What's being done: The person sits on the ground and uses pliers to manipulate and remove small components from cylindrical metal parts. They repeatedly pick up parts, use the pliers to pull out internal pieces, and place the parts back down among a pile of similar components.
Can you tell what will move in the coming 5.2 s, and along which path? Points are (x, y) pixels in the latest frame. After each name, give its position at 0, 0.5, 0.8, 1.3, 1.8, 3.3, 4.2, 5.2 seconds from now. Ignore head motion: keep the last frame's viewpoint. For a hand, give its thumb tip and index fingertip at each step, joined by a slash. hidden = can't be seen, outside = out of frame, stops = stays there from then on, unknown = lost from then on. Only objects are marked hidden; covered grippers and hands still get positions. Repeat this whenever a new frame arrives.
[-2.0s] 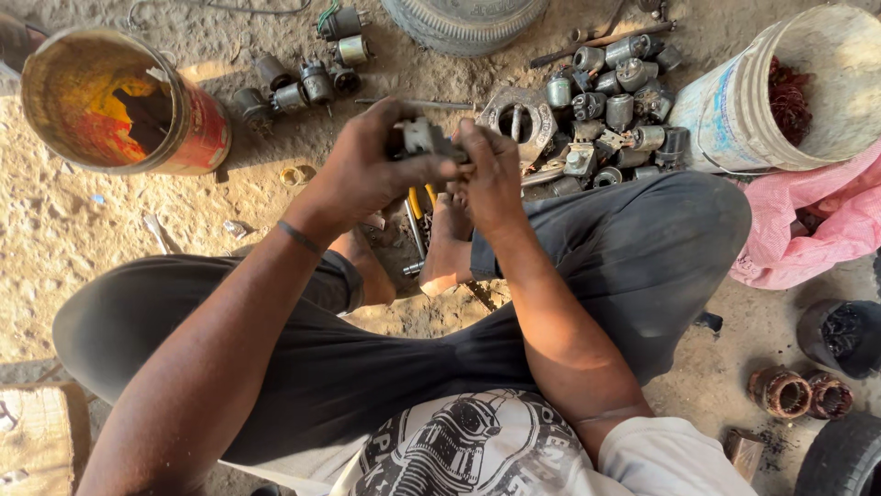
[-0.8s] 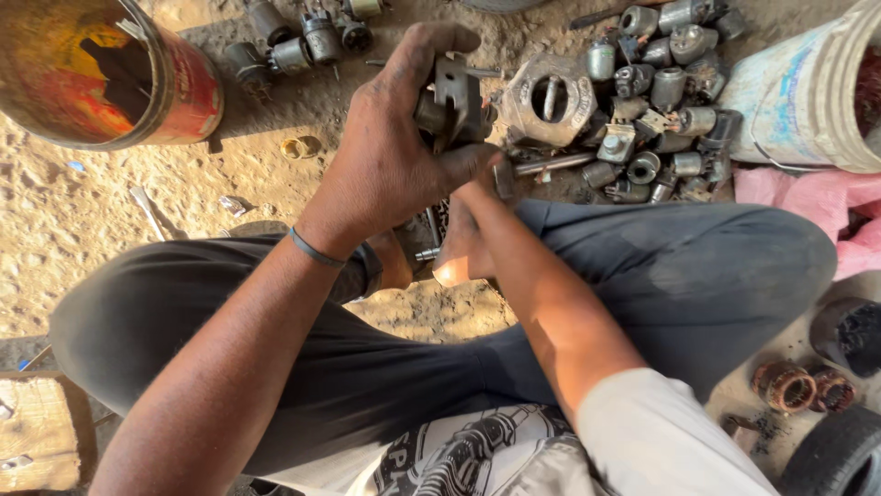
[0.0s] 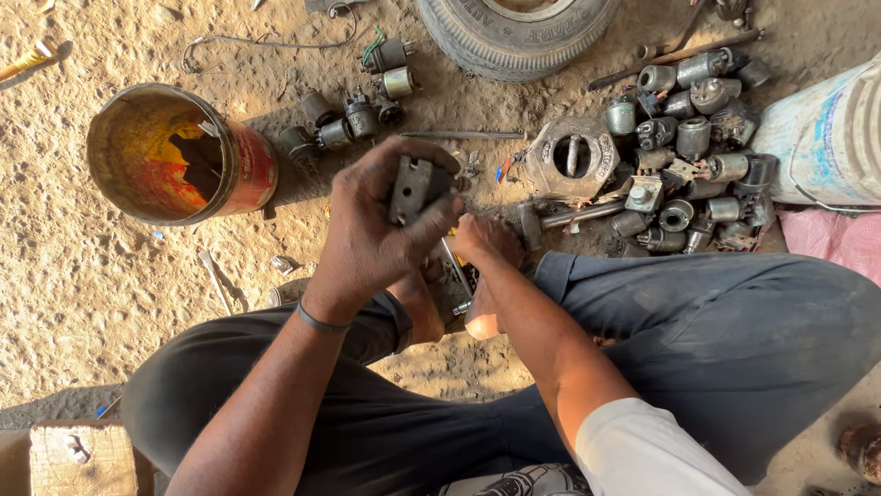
yellow-handled pliers: hidden (524, 154) (494, 286) (467, 314) (474, 298) (475, 340) (467, 335) (457, 369)
metal solenoid with square mounting plate: (417, 190) (361, 179) (366, 221) (371, 265) (376, 225) (383, 273) (376, 265) (382, 287)
left hand: (452, 201)/(443, 169) (387, 161)/(392, 149) (386, 212)/(400, 205) (404, 259)/(411, 245) (410, 213)/(407, 207) (417, 271)/(417, 264) (411, 252)/(413, 235) (410, 259)/(421, 261)
right hand: (440, 235)/(457, 233) (532, 193)/(522, 157) (524, 339)/(484, 279) (511, 363)/(462, 310) (485, 343)/(455, 303) (539, 388)/(474, 380) (527, 381)/(465, 327) (515, 432)/(494, 450)

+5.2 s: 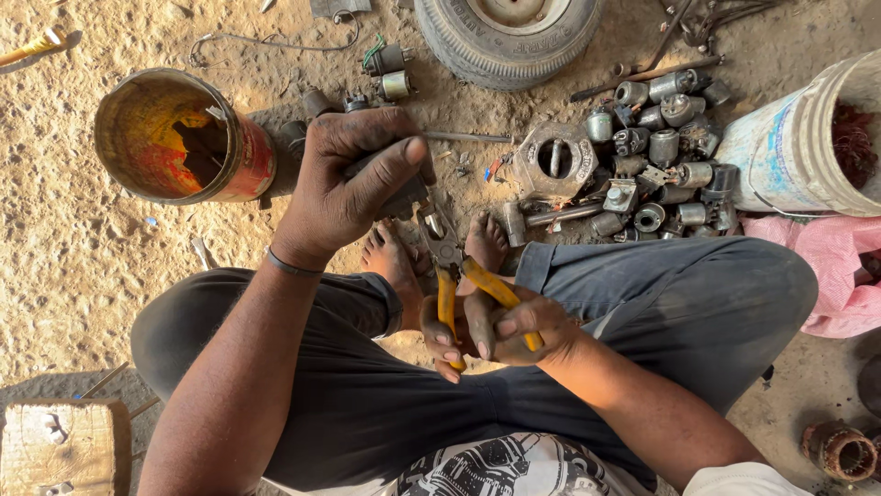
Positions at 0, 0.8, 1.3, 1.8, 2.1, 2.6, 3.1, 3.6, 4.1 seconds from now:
yellow-handled pliers: (456, 267) (456, 240) (465, 252) (451, 220) (464, 236) (460, 241) (457, 243) (457, 221) (459, 246)
metal solenoid with square mounting plate: (392, 179) (384, 148) (386, 166) (382, 152) (380, 146) (399, 157) (396, 161) (401, 164) (405, 168)
left hand: (419, 145)/(427, 163) (400, 109)/(402, 125) (405, 138)/(416, 154) (420, 107)/(412, 135) (392, 94)/(395, 121) (419, 112)/(418, 135) (410, 116)/(415, 130) (416, 105)/(412, 131) (417, 123)/(421, 138)
right hand: (507, 329)/(488, 343) (473, 296)/(439, 266) (518, 314)/(449, 304) (451, 269)/(463, 246) (480, 291)/(442, 258) (465, 296)/(452, 276) (494, 302)/(448, 267) (463, 260)/(453, 217) (505, 303)/(457, 267)

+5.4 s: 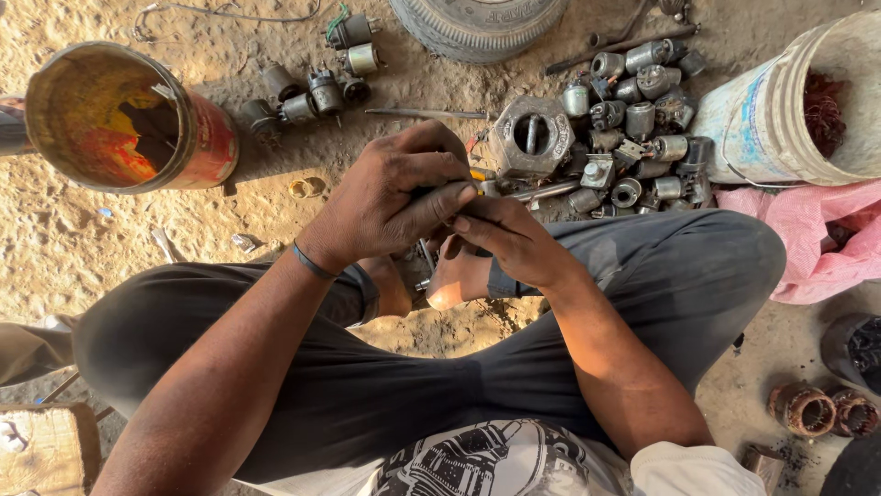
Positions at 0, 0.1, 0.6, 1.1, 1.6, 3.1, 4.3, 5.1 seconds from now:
metal solenoid with square mounting plate: (438, 200) (437, 201) (440, 196) (442, 190) (445, 185) (475, 185) (562, 129) (514, 183)
left hand: (471, 195)/(467, 188) (474, 194)/(468, 185) (473, 183)/(457, 185) (482, 185)/(465, 186) (474, 170)/(458, 166) (462, 157)/(464, 175) (265, 233)/(260, 232) (310, 339)/(310, 342)
right hand: (457, 220)/(438, 231) (456, 226)/(438, 234) (448, 228)/(449, 220) (455, 230)/(451, 226) (459, 223)/(451, 214) (458, 194)/(467, 161) (527, 150)/(487, 175) (482, 217)/(510, 168)

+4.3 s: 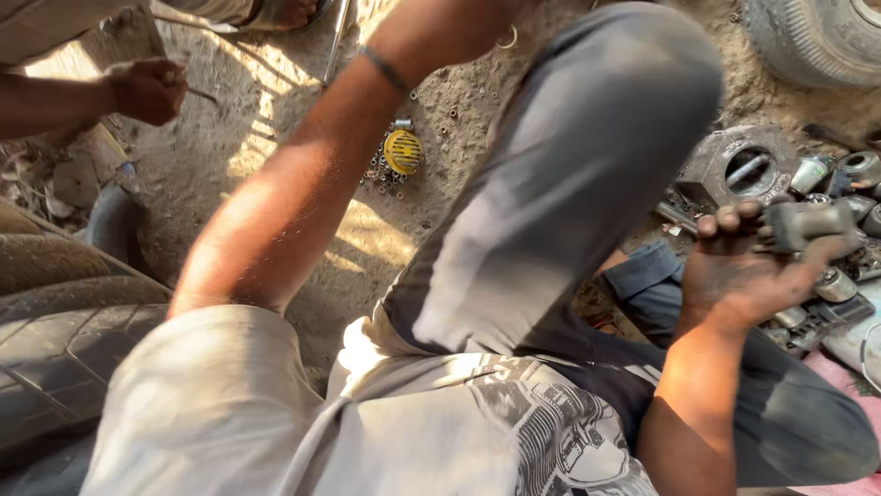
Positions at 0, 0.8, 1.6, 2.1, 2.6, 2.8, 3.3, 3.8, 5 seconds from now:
metal solenoid with square mounting plate: (807, 227) (734, 231) (792, 256) (808, 300) outside stops
dark cylindrical solenoid with terminal studs: (797, 8) (797, 8) (797, 8) (797, 8) (797, 8) (793, 1) outside outside outside
left hand: (514, 24)/(510, 17) (410, 143)/(407, 144) outside unknown
right hand: (847, 251)/(767, 220) (756, 268)/(854, 268) outside/(876, 304) outside/(874, 298) (666, 200)/(670, 198) (666, 205)/(679, 201) (665, 199)/(674, 194) (657, 203)/(666, 200) (656, 206)/(669, 205)

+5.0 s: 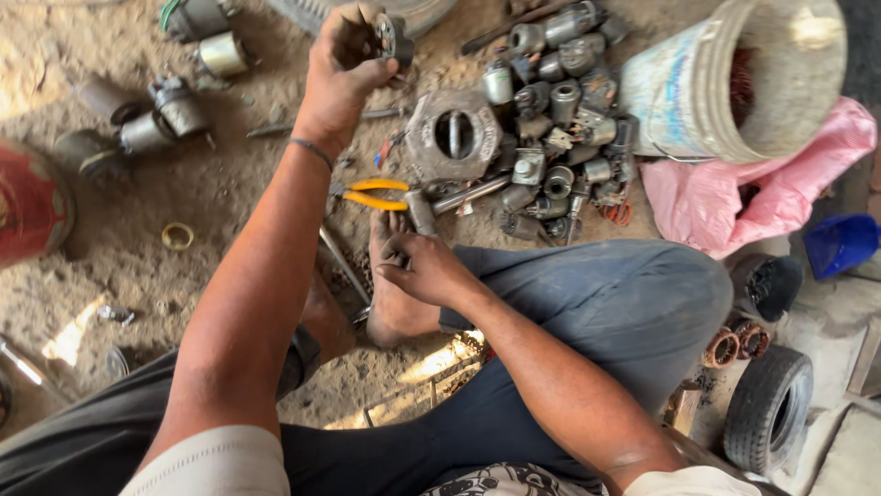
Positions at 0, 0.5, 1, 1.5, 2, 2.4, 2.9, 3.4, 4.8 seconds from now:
yellow-handled pliers: (363, 193) (363, 193) (363, 193) (363, 193) (363, 193) (354, 190) (437, 247) (405, 271) (408, 267)
dark cylindrical solenoid with terminal studs: (387, 41) (419, 62) (422, 79) (427, 78) (388, 84) (390, 86) (439, 176) (381, 234) (363, 197)
left hand: (386, 65)/(377, 21) (389, 42)/(446, 29) (389, 50)/(445, 48) (397, 53)/(439, 60) (383, 67)/(391, 72) (371, 29)/(401, 76) (493, 174)/(453, 157) (440, 233)/(400, 204) (413, 184)/(368, 182)
right hand: (382, 271)/(392, 250) (377, 269)/(397, 258) (380, 271)/(395, 259) (386, 267)/(396, 258) (374, 220)/(384, 193) (361, 212)/(372, 170) (433, 295)/(420, 282) (424, 347)/(392, 306) (435, 342)/(390, 308)

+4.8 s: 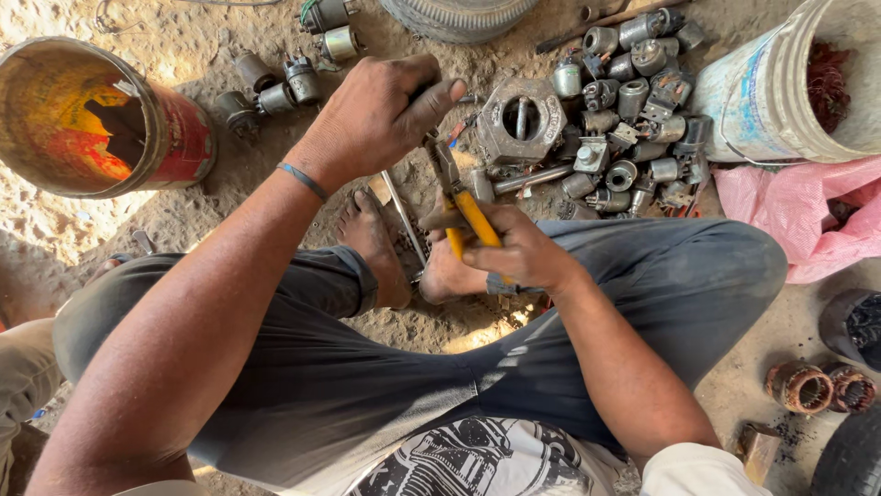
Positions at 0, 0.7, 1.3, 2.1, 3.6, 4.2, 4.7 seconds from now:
yellow-handled pliers: (460, 204) (447, 204) (454, 210) hidden (473, 128) stops
dark cylindrical solenoid with terminal studs: (420, 107) (424, 109) (427, 110) (449, 147) (458, 140) (446, 150) (470, 140)
left hand: (457, 92)/(428, 105) (445, 88)/(413, 130) (466, 106)/(429, 123) (461, 104)/(445, 137) (480, 90)/(460, 80) (475, 88)/(448, 128) (483, 91)/(459, 112)
right hand: (469, 260)/(436, 226) (451, 256)/(433, 234) (480, 260)/(437, 244) (472, 143)/(461, 162) (487, 148)/(478, 154) (457, 144)/(445, 163) (489, 144)/(460, 144)

